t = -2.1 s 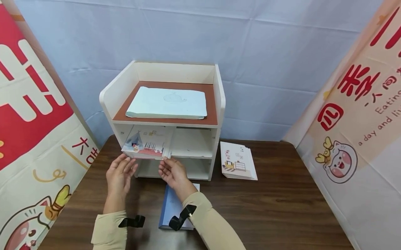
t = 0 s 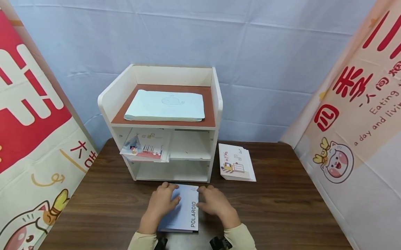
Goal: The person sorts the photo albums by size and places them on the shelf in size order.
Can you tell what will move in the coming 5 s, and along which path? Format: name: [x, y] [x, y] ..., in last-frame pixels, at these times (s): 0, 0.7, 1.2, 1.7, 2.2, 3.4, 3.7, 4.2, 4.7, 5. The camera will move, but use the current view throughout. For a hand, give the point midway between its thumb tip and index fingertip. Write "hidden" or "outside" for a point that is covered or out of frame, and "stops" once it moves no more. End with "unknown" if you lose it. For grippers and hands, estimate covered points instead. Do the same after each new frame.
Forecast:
left hand: [183, 192] [201, 192] [214, 193] [222, 192] [228, 189] [227, 177] [230, 176] stops
right hand: [202, 197] [216, 193] [229, 190] [239, 187] [246, 183] [257, 173] [258, 173] [257, 175] [256, 179] [256, 179]

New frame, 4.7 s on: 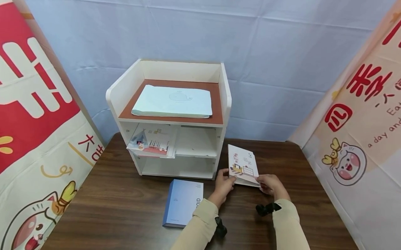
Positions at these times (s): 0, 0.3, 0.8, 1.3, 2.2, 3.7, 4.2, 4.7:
white photo album with yellow armchair illustration: [243, 165] [244, 166] [247, 170] [249, 174] [244, 181] [235, 190] [226, 188] [218, 187]
left hand: [237, 173] [236, 175] [238, 178] [238, 182] [230, 192] [220, 206] [211, 204] [203, 202]
right hand: [261, 178] [262, 179] [266, 182] [268, 189] [268, 198] [263, 207] [253, 206] [245, 204]

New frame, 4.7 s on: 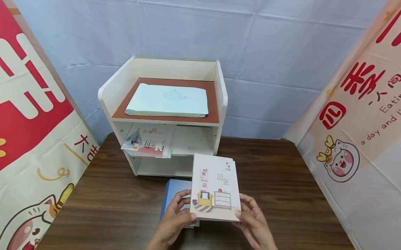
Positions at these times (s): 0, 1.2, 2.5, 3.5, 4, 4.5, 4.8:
white photo album with yellow armchair illustration: [215, 187] [191, 174] [189, 162] [188, 147] [189, 143] [189, 141] [189, 140]
left hand: [199, 202] [172, 192] [170, 178] [170, 162] [172, 157] stops
right hand: [242, 203] [217, 196] [213, 180] [213, 164] [213, 159] [213, 154] [212, 153]

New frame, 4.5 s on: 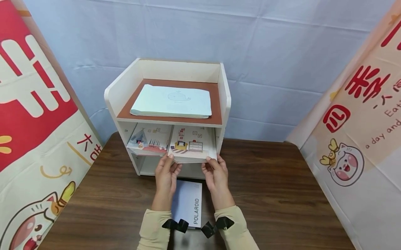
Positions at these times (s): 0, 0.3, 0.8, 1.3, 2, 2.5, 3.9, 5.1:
left hand: [176, 153] [176, 155] [178, 154] [183, 157] [182, 165] [181, 174] [177, 200] [174, 204]
right hand: [216, 155] [215, 154] [214, 154] [214, 157] [210, 168] [206, 179] [208, 203] [206, 208]

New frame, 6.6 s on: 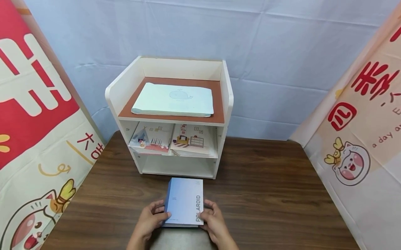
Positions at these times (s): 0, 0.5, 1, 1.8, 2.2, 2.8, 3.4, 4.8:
blue Polaroid photo album: [184, 201] [185, 201] [183, 195] [190, 186] [192, 184] [197, 178] [198, 174] [198, 168]
left hand: [172, 207] [174, 208] [171, 201] [179, 195] [182, 193] [186, 189] [187, 184] [188, 176]
right hand: [206, 208] [204, 206] [203, 203] [209, 197] [212, 194] [217, 188] [217, 184] [217, 177]

